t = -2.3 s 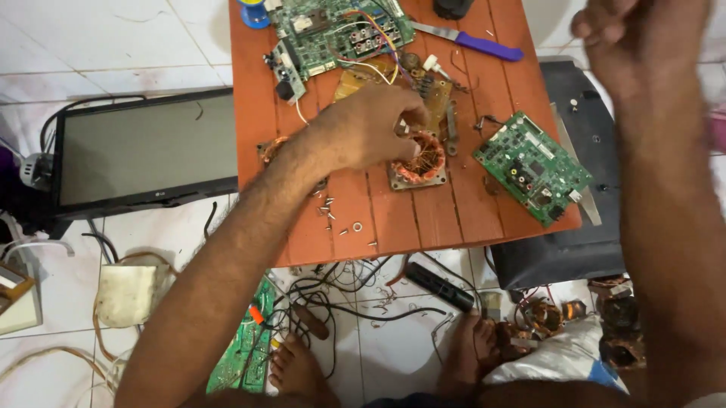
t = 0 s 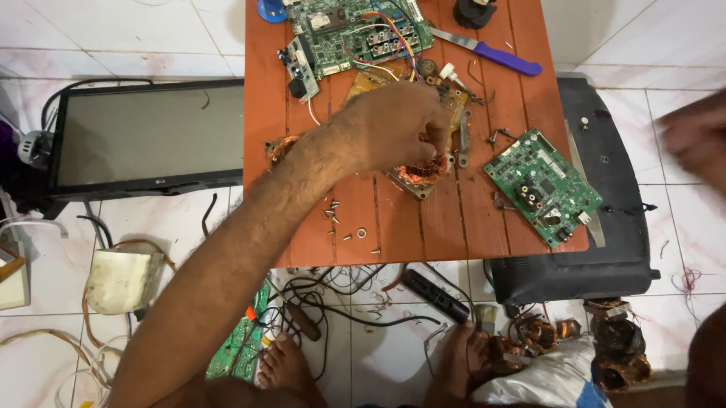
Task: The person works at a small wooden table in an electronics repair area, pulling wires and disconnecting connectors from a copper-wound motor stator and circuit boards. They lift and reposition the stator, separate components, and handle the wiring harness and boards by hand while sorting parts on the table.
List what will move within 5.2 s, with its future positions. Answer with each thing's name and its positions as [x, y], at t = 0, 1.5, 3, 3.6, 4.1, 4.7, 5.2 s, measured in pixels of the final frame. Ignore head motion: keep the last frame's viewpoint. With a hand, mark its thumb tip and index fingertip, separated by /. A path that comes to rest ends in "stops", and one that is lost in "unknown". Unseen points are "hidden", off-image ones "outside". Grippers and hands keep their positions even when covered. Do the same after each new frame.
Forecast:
left hand: [431, 151]/[430, 155] [413, 152]/[422, 154] [417, 153]/[425, 163] [422, 146]/[424, 159] [456, 129]/[469, 104] [454, 146]/[450, 144] [427, 142]/[431, 143]
right hand: [630, 160]/[619, 147] [497, 175]/[490, 180] [480, 147]/[484, 163] [486, 141]/[502, 152] [517, 110]/[528, 125] [510, 128]/[503, 129] [493, 155]/[489, 164]

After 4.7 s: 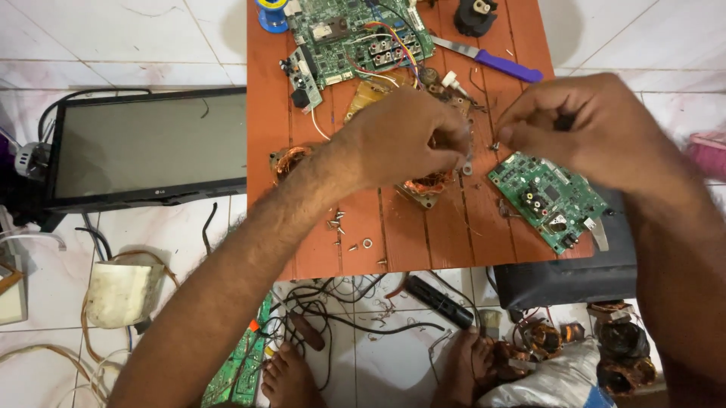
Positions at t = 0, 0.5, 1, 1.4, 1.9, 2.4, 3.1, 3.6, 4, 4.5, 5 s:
left hand: [456, 159]/[452, 157] [428, 154]/[432, 155] [431, 152]/[429, 155] [431, 151]/[432, 154] [433, 150]/[435, 152] [431, 151]/[438, 151] [435, 152]/[435, 152] [432, 149]/[432, 152] [432, 150]/[430, 154] [436, 152]/[434, 156] [428, 155]/[431, 157]
right hand: [510, 140]/[504, 141] [494, 166]/[491, 175] [482, 160]/[481, 166] [480, 159]/[477, 163] [482, 165]/[479, 168] [482, 169]/[477, 169] [481, 172]/[476, 170] [465, 203]/[469, 209] [470, 213]/[475, 222] [463, 203]/[467, 206] [464, 203]/[475, 217]

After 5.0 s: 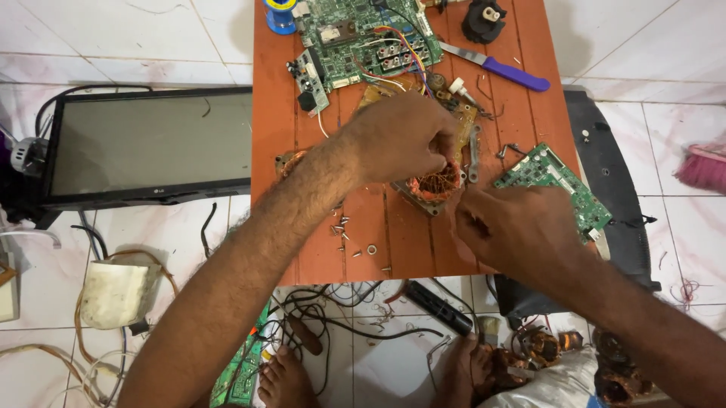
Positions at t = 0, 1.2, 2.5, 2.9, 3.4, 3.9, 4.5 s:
copper-wound motor stator: [432, 182] [434, 193] [436, 180] [436, 180] [436, 180] [439, 173] [441, 169]
left hand: [438, 159]/[440, 162] [448, 155]/[436, 162] [470, 120]/[450, 134] [516, 76]/[508, 85] [426, 158]/[441, 131] [443, 205]/[439, 137] [423, 207]/[446, 140]
right hand: [472, 208]/[483, 222] [462, 211]/[471, 218] [469, 186]/[473, 179] [492, 117]/[466, 110] outside/[687, 51] [713, 104]/[684, 114] [271, 353]/[261, 353]

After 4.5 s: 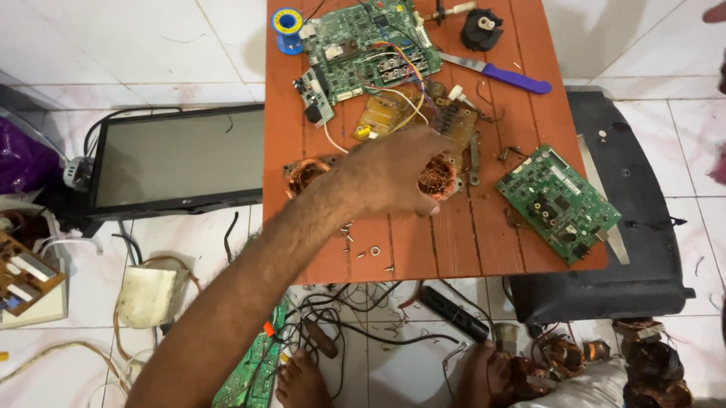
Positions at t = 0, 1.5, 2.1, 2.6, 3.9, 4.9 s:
thin copper wire strand: hidden [546, 145] [552, 144] [562, 135] [564, 123] [567, 126]
left hand: [424, 214]/[446, 148] [432, 168]/[430, 173] [435, 177]/[435, 174] [435, 178]/[435, 180] [438, 180]/[432, 182] [432, 176]/[427, 186]
right hand: [296, 358]/[287, 359] [623, 131]/[640, 141] [633, 124]/[655, 134] [633, 118]/[657, 129] [646, 88]/[672, 101] [647, 97]/[673, 108]

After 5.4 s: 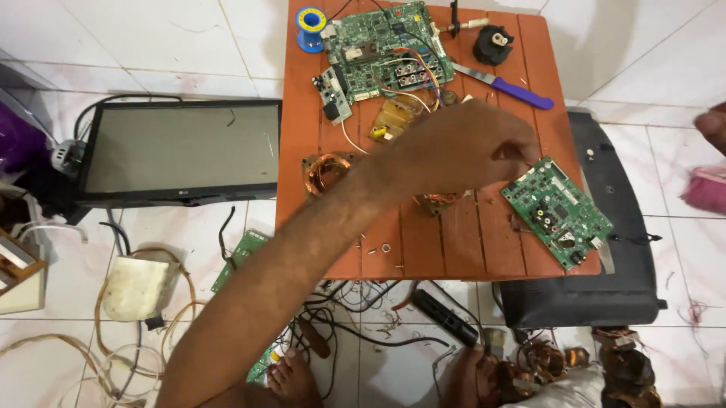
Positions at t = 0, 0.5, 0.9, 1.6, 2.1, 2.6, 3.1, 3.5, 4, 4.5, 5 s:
copper-wound motor stator: [440, 196] [440, 196] [440, 196] [440, 196] [440, 196] [444, 180] [448, 177] stops
left hand: [519, 167]/[524, 162] [513, 189]/[490, 189] [468, 125]/[454, 135] [531, 132]/[510, 128] [470, 141]/[460, 142] [426, 164]/[414, 172] [417, 175]/[421, 174] [415, 173]/[422, 174] [416, 178]/[420, 176] stops

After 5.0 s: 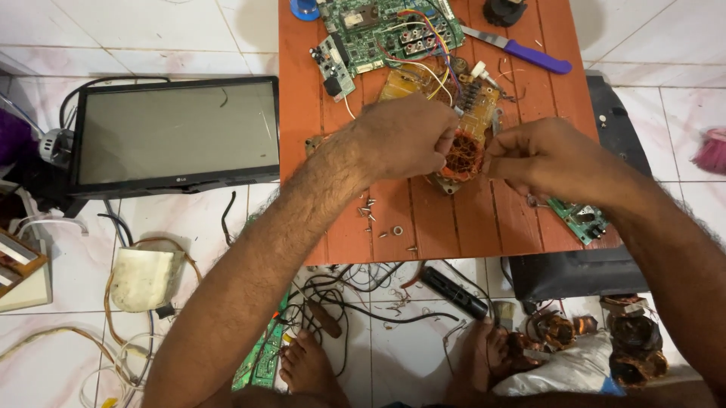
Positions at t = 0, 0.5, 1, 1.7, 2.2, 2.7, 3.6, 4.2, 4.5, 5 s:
left hand: [428, 157]/[429, 157] [429, 157]/[419, 161] [435, 156]/[429, 159] [420, 144]/[398, 147] [450, 161]/[435, 156] [422, 153]/[422, 156] [427, 152]/[425, 157] [430, 150]/[423, 154] [430, 146]/[425, 153] [435, 154]/[426, 156]
right hand: [497, 174]/[499, 188] [489, 172]/[489, 185] [476, 169]/[482, 178] [485, 163]/[481, 155] [486, 161]/[481, 151] [500, 162]/[493, 154] [493, 167]/[489, 173] [491, 168]/[487, 174] [490, 171]/[484, 178] [475, 167]/[479, 176]

